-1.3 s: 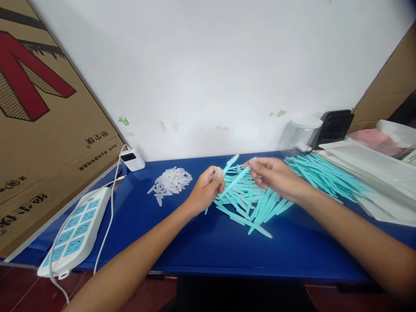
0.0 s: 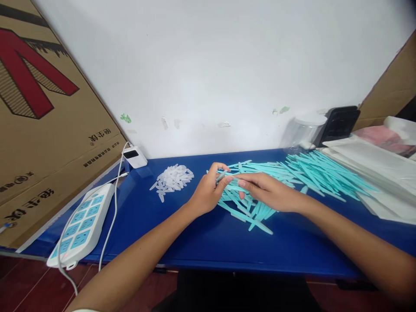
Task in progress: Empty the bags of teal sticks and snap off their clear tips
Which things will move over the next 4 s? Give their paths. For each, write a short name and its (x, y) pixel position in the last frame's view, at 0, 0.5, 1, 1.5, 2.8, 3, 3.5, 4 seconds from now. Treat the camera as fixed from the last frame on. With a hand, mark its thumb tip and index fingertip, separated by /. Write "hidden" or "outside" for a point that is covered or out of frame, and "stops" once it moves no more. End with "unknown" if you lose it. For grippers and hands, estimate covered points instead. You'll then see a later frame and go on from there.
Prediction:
small bunch of teal sticks: (234, 176) (236, 179) (238, 178) (252, 176) hidden hidden hidden hidden
teal stick: (217, 176) (214, 176) (213, 173) (205, 168) (161, 172) (163, 172) (180, 175) (203, 178)
left hand: (233, 177)/(230, 176) (230, 172)/(225, 181) (232, 170)/(225, 179) (219, 163)/(219, 167) (181, 167)/(175, 168) (186, 167)/(179, 170) (200, 169)/(198, 169) (221, 175)/(220, 181)
right hand: (237, 184)/(229, 191) (238, 184)/(245, 196) (242, 181)/(250, 192) (252, 174)/(259, 183) (309, 155)/(312, 155) (291, 175)/(300, 175) (283, 180)/(298, 180) unknown

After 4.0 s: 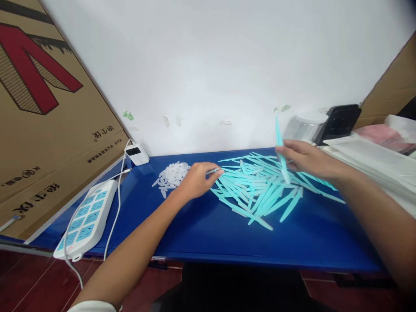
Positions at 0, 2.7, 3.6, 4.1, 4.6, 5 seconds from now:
teal stick: (205, 174) (212, 177) (207, 175) (205, 174) (165, 169) (174, 169)
teal stick with clear tip: hidden (311, 134) (316, 160) hidden hidden hidden
left hand: (223, 171)/(221, 177) (234, 175)/(231, 187) (230, 173)/(226, 183) (224, 171)/(219, 180) (185, 170)/(181, 167) (195, 169)/(187, 170)

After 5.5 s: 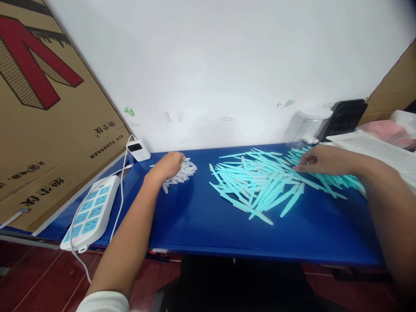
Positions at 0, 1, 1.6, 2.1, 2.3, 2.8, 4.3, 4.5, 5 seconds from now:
small bunch of teal sticks: hidden hidden hidden hidden hidden hidden (223, 159) (228, 161) (240, 171)
left hand: (186, 158)/(184, 168) (205, 141)/(210, 144) (192, 157)/(191, 155) (205, 165)/(205, 164) (214, 169)/(212, 167) (248, 208)/(247, 176) (225, 153)/(234, 162) (233, 156)/(238, 165) (216, 148)/(212, 164)

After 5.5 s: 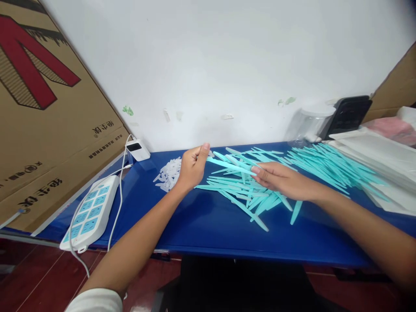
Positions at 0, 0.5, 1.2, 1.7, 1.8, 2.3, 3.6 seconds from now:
small bunch of teal sticks: (236, 166) (264, 144) (279, 135) (269, 143) (268, 143) (265, 145) (250, 175)
left hand: (211, 146)/(202, 165) (209, 147)/(202, 166) (189, 156)/(179, 166) (188, 160)/(187, 159) (190, 166)/(190, 158) (189, 161)/(190, 150) (241, 161)/(220, 172)
right hand: (252, 171)/(264, 184) (265, 148)/(263, 164) (275, 142)/(270, 150) (267, 148)/(265, 156) (267, 148)/(264, 156) (263, 150)/(261, 159) (251, 180)/(256, 194)

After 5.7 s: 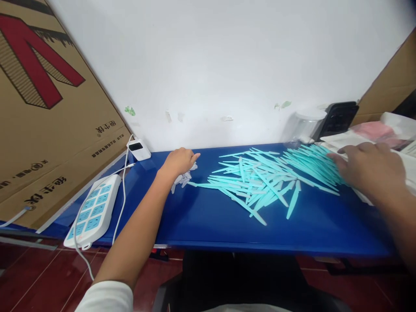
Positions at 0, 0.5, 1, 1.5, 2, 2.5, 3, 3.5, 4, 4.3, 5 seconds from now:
handful of teal sticks: hidden hidden (228, 183) (230, 173) (218, 155) (224, 152) (226, 153) (234, 160) (243, 159) (267, 148) (235, 168)
left hand: (200, 155)/(190, 164) (207, 161)/(200, 161) (229, 194)/(220, 182) (228, 176)/(219, 178) (220, 157)/(211, 166) (228, 154)/(224, 170) (229, 152)/(230, 168) (236, 160)/(232, 176) (241, 163)/(242, 179) (231, 156)/(229, 172) (233, 154)/(228, 167)
right hand: (332, 153)/(342, 155) (262, 177)/(265, 170) (250, 163)/(260, 168) (250, 160)/(262, 168) (248, 158)/(263, 170) (246, 154)/(240, 164) (256, 145)/(256, 155) (240, 165)/(244, 165) (249, 153)/(251, 167) (263, 139)/(259, 152) (241, 173)/(250, 182)

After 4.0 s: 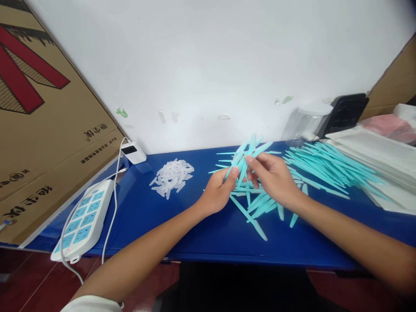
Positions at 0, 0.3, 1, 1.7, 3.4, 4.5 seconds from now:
handful of teal sticks: (240, 162) (267, 149) (232, 172) (232, 170) (256, 154) hidden
teal stick with clear tip: hidden (217, 165) (215, 164) (219, 167) (175, 142) (184, 153)
left hand: (238, 167)/(240, 183) (228, 158)/(226, 175) (229, 157)/(225, 171) (234, 166)/(217, 180) (184, 137)/(175, 156) (194, 151)/(186, 163)
right hand: (246, 155)/(250, 170) (262, 140)/(258, 153) (238, 178)/(249, 188) (237, 182)/(248, 193) (258, 153)/(272, 163) unknown

